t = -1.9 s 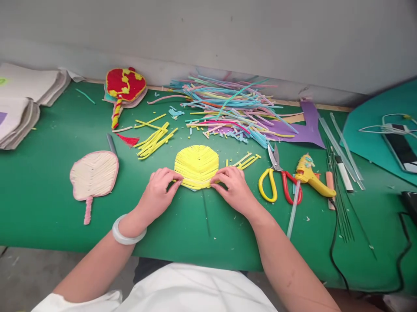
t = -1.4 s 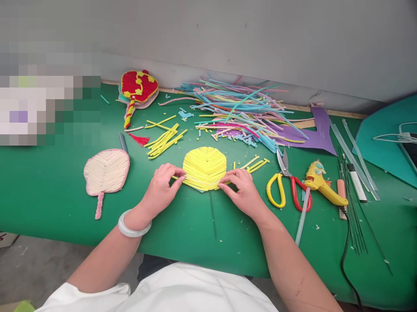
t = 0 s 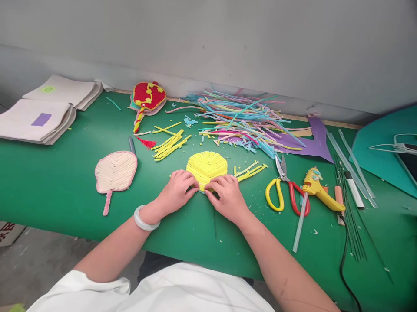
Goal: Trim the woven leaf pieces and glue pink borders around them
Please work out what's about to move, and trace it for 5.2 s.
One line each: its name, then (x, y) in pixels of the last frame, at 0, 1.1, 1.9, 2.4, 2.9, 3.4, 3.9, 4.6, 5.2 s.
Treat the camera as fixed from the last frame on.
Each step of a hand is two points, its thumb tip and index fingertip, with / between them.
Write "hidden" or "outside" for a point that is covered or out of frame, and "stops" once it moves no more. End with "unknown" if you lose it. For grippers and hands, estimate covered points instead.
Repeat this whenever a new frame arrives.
yellow and blue woven leaf: (207, 171) (207, 172) (207, 172) (207, 172) (207, 172) (205, 173) (200, 179) (176, 141) (197, 105)
yellow hot glue gun: (317, 188) (317, 188) (317, 188) (317, 188) (317, 188) (317, 188) (317, 188) (317, 188) (323, 195)
left hand: (197, 187)/(196, 190) (196, 187)/(197, 189) (185, 174)/(187, 171) (188, 173)/(188, 158) (162, 164)/(161, 156) (177, 210)/(181, 203) (215, 212)/(217, 209) (195, 207)/(201, 198) (219, 216)/(224, 198)
right hand: (207, 190)/(206, 191) (239, 172)/(236, 176) (242, 172)/(239, 176) (253, 170)/(247, 169) (219, 203)/(220, 210) (216, 214)/(215, 218) (208, 223)/(209, 229) (298, 230)/(299, 225) (302, 230)/(301, 227)

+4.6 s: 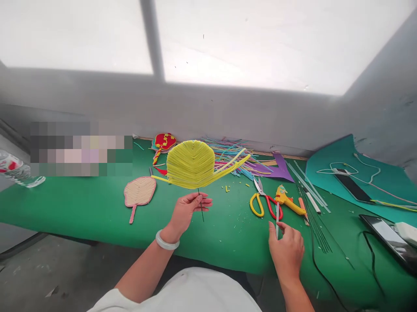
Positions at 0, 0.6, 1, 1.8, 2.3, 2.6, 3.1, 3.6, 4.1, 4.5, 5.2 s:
yellow and blue woven leaf: (191, 165) (204, 147) (194, 151) (197, 160) (197, 161) (197, 162) (200, 163) (200, 165) (204, 167) (194, 160) (199, 160)
scissors with red and yellow handles: (263, 196) (263, 196) (263, 196) (259, 203) (257, 208) (268, 202) (256, 224) (238, 225) (239, 227) (239, 228) (242, 238)
left hand: (204, 195)/(206, 197) (216, 186)/(218, 187) (213, 190)/(214, 189) (214, 199)/(214, 197) (214, 201)/(214, 199) (213, 200)/(214, 199) (214, 200)/(215, 201) (217, 203)/(217, 205) (220, 206)/(219, 207) (213, 198)/(213, 198) (208, 195)/(210, 197)
right hand: (272, 222)/(276, 225) (281, 231)/(282, 231) (283, 222)/(281, 220) unknown

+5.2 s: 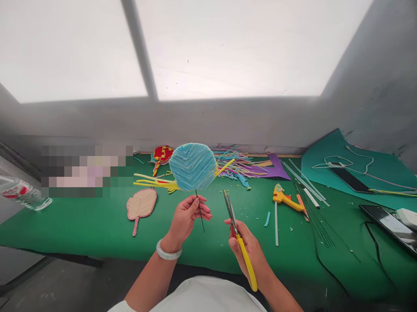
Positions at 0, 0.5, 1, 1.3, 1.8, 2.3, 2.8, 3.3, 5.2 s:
yellow and blue woven leaf: (193, 167) (196, 169) (199, 172) (199, 173) (201, 174) (202, 175) (202, 176) (203, 176) (198, 175)
scissors with red and yellow handles: (238, 237) (235, 224) (232, 217) (231, 214) (231, 214) (231, 213) (233, 213) (233, 214) (238, 213)
left hand: (201, 199)/(205, 201) (204, 202)/(207, 206) (209, 206)/(211, 210) (210, 208)/(212, 211) (212, 209)/(214, 213) (213, 209)/(215, 214) (214, 210)/(216, 214) (215, 211)/(216, 215) (210, 207)/(211, 211)
right hand: (227, 235)/(223, 225) (226, 221)/(224, 215) (226, 212)/(221, 210) (224, 209)/(219, 207) (225, 208)/(218, 207) (226, 207)/(219, 208) (226, 207)/(220, 210) (226, 204)/(221, 211) (233, 202)/(227, 209)

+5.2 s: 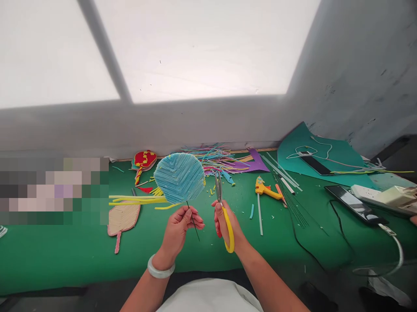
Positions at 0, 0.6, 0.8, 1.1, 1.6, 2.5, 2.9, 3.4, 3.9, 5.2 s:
yellow and blue woven leaf: (180, 179) (183, 178) (183, 179) (188, 180) (178, 181) (183, 184) (186, 185) (187, 186) (187, 190) (177, 207)
scissors with red and yellow handles: (223, 211) (226, 211) (228, 209) (229, 206) stops
left hand: (194, 210)/(197, 213) (193, 208)/(197, 212) (193, 208)/(197, 212) (195, 208)/(199, 213) (192, 211)/(198, 214) (192, 217)/(196, 223) (194, 218)/(197, 225) (195, 219)/(199, 225) (193, 219)/(195, 224) (179, 229)/(184, 219)
right hand: (217, 201)/(213, 208) (218, 205)/(216, 211) (218, 205)/(221, 209) (225, 210)/(229, 203) (224, 207)/(225, 209) (213, 197)/(214, 199) (210, 198)/(215, 198) (206, 201)/(211, 202) (204, 205)/(210, 211) (203, 211)/(198, 208)

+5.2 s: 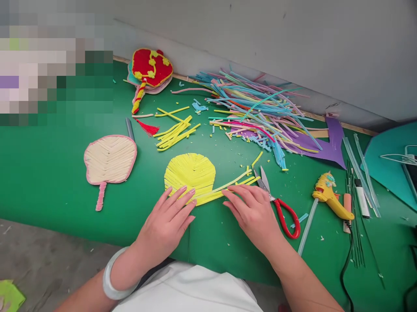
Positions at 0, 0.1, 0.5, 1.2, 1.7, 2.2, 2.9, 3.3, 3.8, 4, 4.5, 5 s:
left hand: (188, 215)/(199, 206) (191, 219)/(203, 204) (192, 223)/(205, 211) (189, 221)/(205, 208) (192, 220)/(201, 206) (197, 222)/(201, 204) (191, 218)/(197, 202) (189, 216)/(197, 204) (180, 214)/(188, 203) (169, 213)/(173, 214) (184, 215)/(186, 195) (189, 225)/(183, 228)
right hand: (230, 200)/(225, 194) (225, 199)/(220, 194) (227, 197)/(222, 198) (223, 197)/(221, 201) (224, 198)/(221, 200) (222, 199)/(221, 199) (206, 202)/(205, 202) (205, 200)/(204, 202) (237, 197)/(233, 195) (258, 212)/(254, 210) (238, 217)/(237, 207) (268, 219)/(281, 209)

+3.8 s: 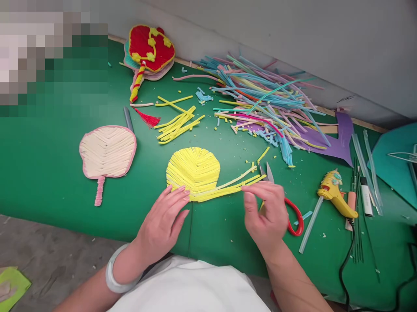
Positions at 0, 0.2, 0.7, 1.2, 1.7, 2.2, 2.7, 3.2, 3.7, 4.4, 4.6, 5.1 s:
scissors with red and yellow handles: (276, 197) (276, 197) (276, 197) (275, 198) (280, 208) (305, 235) (301, 240) (290, 228) (284, 228) (269, 247) (263, 248) (270, 256)
left hand: (183, 210)/(192, 200) (172, 209)/(176, 211) (187, 211)/(189, 191) (192, 221)/(186, 224) (192, 220)/(190, 228) (212, 238)/(212, 237) (208, 219)/(213, 195) (217, 195)/(219, 174) (215, 191)/(220, 171) (193, 215)/(194, 214) (199, 220)/(207, 223) (207, 218)/(215, 223)
right hand: (244, 194)/(240, 193) (267, 211)/(263, 209) (242, 214)/(242, 204) (272, 216)/(285, 206) (284, 225)/(289, 213) (295, 242)/(297, 221) (293, 249)/(291, 224) (285, 235)/(286, 219) (280, 234)/(281, 219) (258, 250)/(255, 236) (256, 255)/(251, 238) (264, 264)/(250, 240)

